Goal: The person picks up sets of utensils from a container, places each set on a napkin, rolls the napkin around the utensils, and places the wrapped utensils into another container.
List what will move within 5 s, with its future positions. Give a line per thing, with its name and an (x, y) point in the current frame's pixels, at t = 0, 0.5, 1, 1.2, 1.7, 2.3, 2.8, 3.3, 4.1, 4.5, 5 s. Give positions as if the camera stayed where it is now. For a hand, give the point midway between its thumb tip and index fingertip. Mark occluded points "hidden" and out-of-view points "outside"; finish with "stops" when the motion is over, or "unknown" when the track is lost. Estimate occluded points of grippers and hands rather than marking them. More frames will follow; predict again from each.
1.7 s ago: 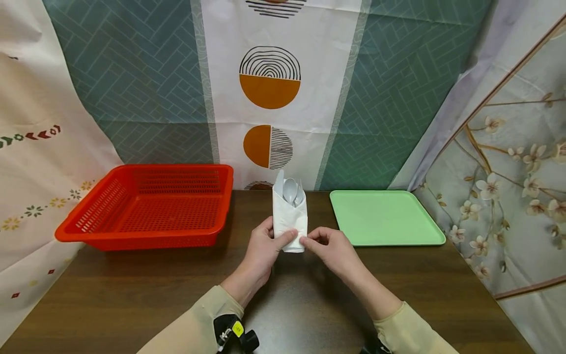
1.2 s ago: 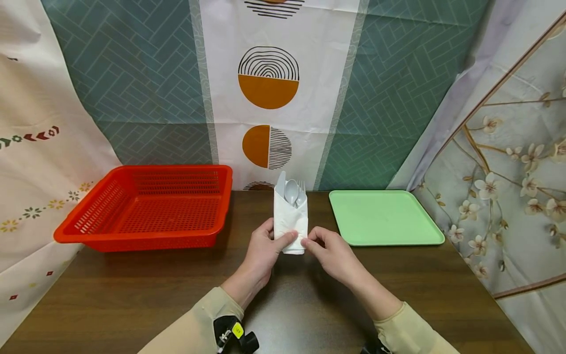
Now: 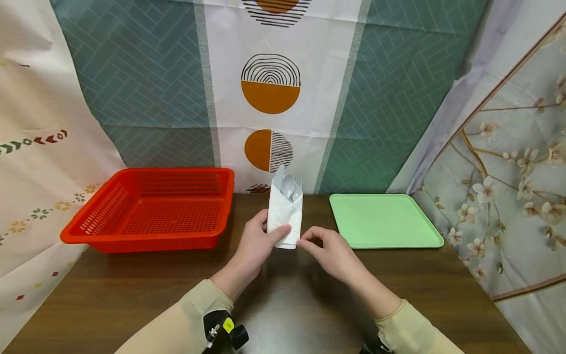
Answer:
white napkin-wrapped utensil bundle: (285, 209) (273, 201) (256, 193) (244, 191) (220, 187) (199, 184) (189, 187) (186, 194) (194, 200) (196, 203) (200, 206)
left hand: (285, 222) (271, 213) (253, 204) (243, 202) (216, 197) (193, 191) (184, 194) (179, 200) (185, 206) (187, 209) (190, 212)
right hand: (296, 245) (288, 245) (274, 242) (267, 239) (245, 235) (224, 240) (215, 245) stops

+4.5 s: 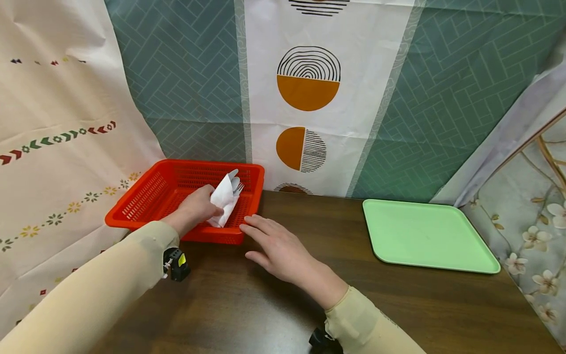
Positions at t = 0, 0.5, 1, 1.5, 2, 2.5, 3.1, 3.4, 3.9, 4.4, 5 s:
white napkin-wrapped utensil bundle: (225, 199) (229, 201) (230, 203) (231, 205) (233, 206) (232, 207) stops
left hand: (217, 204) (219, 207) (221, 209) (222, 211) (224, 214) (224, 214) (216, 209) (219, 218) (221, 222) (220, 218) (226, 219)

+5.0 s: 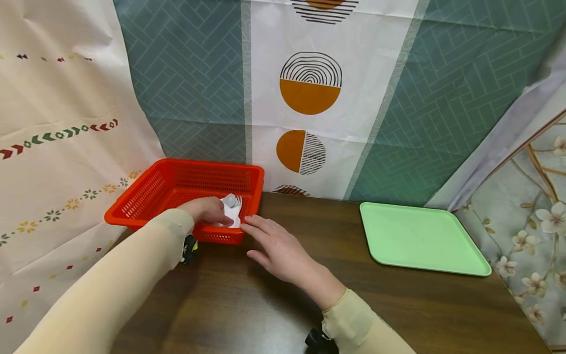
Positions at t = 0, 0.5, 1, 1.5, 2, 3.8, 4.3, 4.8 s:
left hand: (225, 219) (234, 219) (238, 221) (237, 219) (234, 213) unknown

